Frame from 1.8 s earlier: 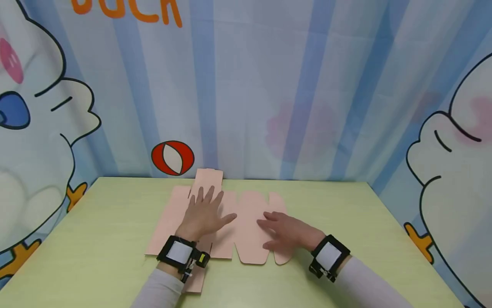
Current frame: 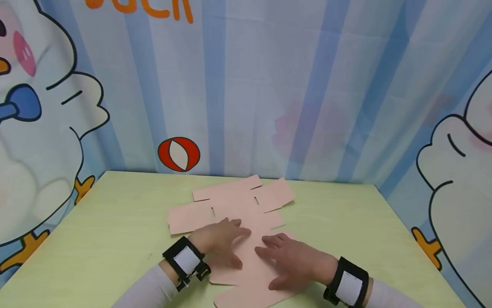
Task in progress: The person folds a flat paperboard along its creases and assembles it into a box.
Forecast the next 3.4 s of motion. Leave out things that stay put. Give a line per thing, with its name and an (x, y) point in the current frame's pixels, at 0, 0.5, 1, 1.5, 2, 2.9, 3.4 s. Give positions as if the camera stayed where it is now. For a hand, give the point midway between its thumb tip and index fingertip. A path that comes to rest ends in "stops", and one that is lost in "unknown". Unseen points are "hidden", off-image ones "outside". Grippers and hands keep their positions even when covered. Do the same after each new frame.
pink paperboard box blank: (244, 237) (247, 236) (249, 236) (250, 237) (250, 235) (252, 226) (252, 226)
left hand: (247, 242) (250, 249) (248, 250) (219, 205) (213, 194) (222, 178) (221, 180)
right hand: (261, 259) (258, 260) (261, 255) (260, 255) (257, 251) (257, 240) unknown

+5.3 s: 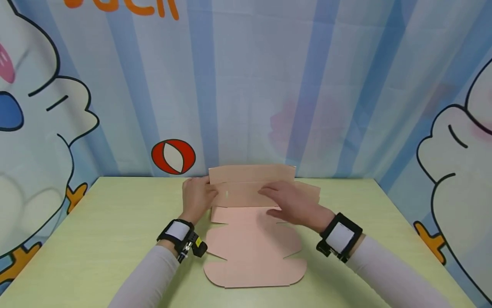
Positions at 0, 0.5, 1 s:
right hand: (262, 199) (263, 166) (264, 170)

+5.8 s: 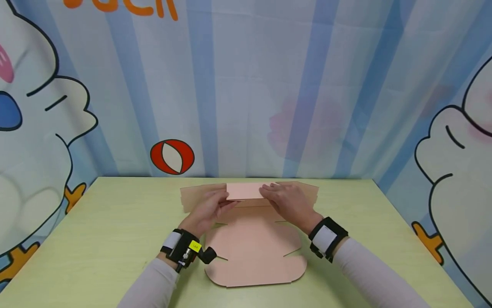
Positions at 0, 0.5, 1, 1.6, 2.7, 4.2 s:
left hand: (232, 188) (232, 188) (231, 191) (214, 202) (221, 199) (235, 211)

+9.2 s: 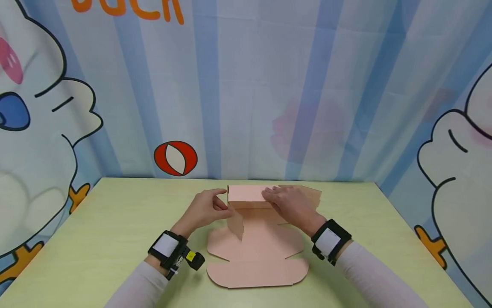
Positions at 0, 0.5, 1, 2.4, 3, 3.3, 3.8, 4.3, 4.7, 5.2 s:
left hand: (232, 199) (238, 198) (237, 199) (233, 195) (233, 195) (232, 195) (253, 195) (250, 193) (251, 194) (258, 195)

